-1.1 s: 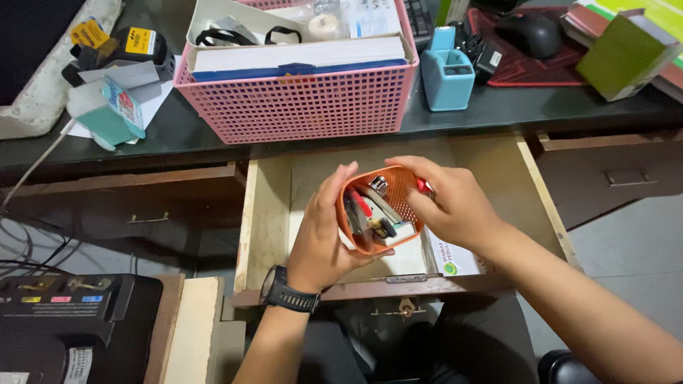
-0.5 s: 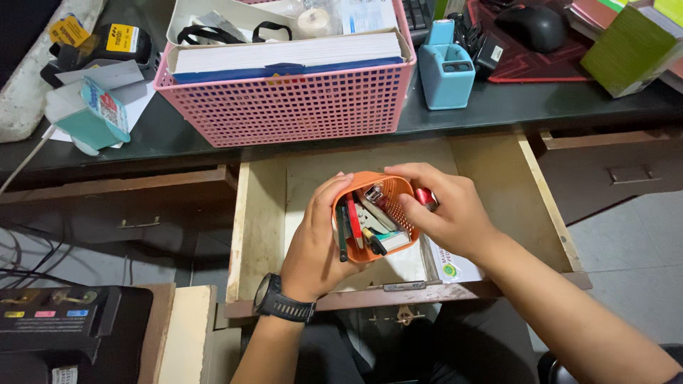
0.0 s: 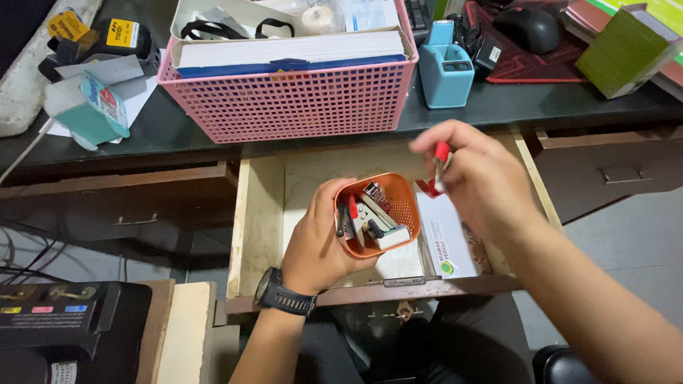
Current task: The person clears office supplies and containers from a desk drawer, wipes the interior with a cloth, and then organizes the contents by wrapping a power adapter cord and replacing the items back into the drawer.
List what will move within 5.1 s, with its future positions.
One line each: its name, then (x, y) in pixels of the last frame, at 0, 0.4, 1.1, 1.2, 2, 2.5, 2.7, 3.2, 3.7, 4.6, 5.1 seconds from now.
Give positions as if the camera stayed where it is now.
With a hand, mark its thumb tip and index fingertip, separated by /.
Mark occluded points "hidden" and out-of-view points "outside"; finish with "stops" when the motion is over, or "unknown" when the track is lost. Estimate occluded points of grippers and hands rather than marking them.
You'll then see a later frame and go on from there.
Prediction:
orange mesh pen holder: (376, 215) (365, 202) (362, 203) (365, 205) (371, 206) (368, 206) (370, 207) (365, 202) (378, 218) (318, 224) (319, 258)
green cardboard box with pens: (448, 9) (448, 9) (448, 9) (448, 9) (448, 9) (444, 4) (459, 24) (525, 112) (440, 196) (376, 223) (374, 230)
small red and white flash drive bundle: (437, 171) (402, 177) (400, 197) (399, 199) (396, 202) (394, 199) (393, 200) (393, 197) (411, 218) (334, 225) (332, 262)
left hand: (381, 250)/(351, 180) (377, 238)/(337, 177) (377, 236)/(334, 174) (377, 239)/(338, 175) (378, 244)/(344, 173) (376, 248)/(344, 173) (378, 251)/(351, 178) (378, 240)/(343, 176) (380, 258)/(354, 182) (321, 263)/(305, 200) (258, 201)/(250, 183)
right hand: (451, 171)/(417, 151) (408, 172)/(416, 164) (386, 204)/(374, 184) (383, 199)/(376, 184) (495, 50)/(492, 52) (459, 0)/outside unknown

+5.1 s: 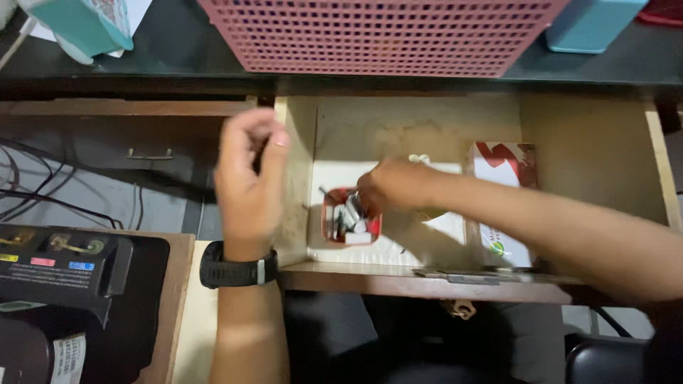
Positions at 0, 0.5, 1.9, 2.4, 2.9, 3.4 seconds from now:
orange mesh pen holder: (351, 217) (330, 241) stops
green cardboard box with pens: (429, 192) (429, 192) (383, 234) (310, 177) (303, 171) hidden
small red and white flash drive bundle: (372, 226) (347, 250) (346, 250) (346, 250) (346, 250) hidden
left hand: (290, 141)/(277, 111) (317, 158)/(311, 149) (317, 164)/(311, 157) (316, 157)/(312, 149) (324, 154)/(317, 144) (497, 81)/(491, 72)
right hand: (374, 201)/(365, 197) (343, 220)/(339, 211) (397, 223)/(393, 207) (313, 180)/(304, 162) (339, 150)/(327, 136) (605, 97)/(564, 86)

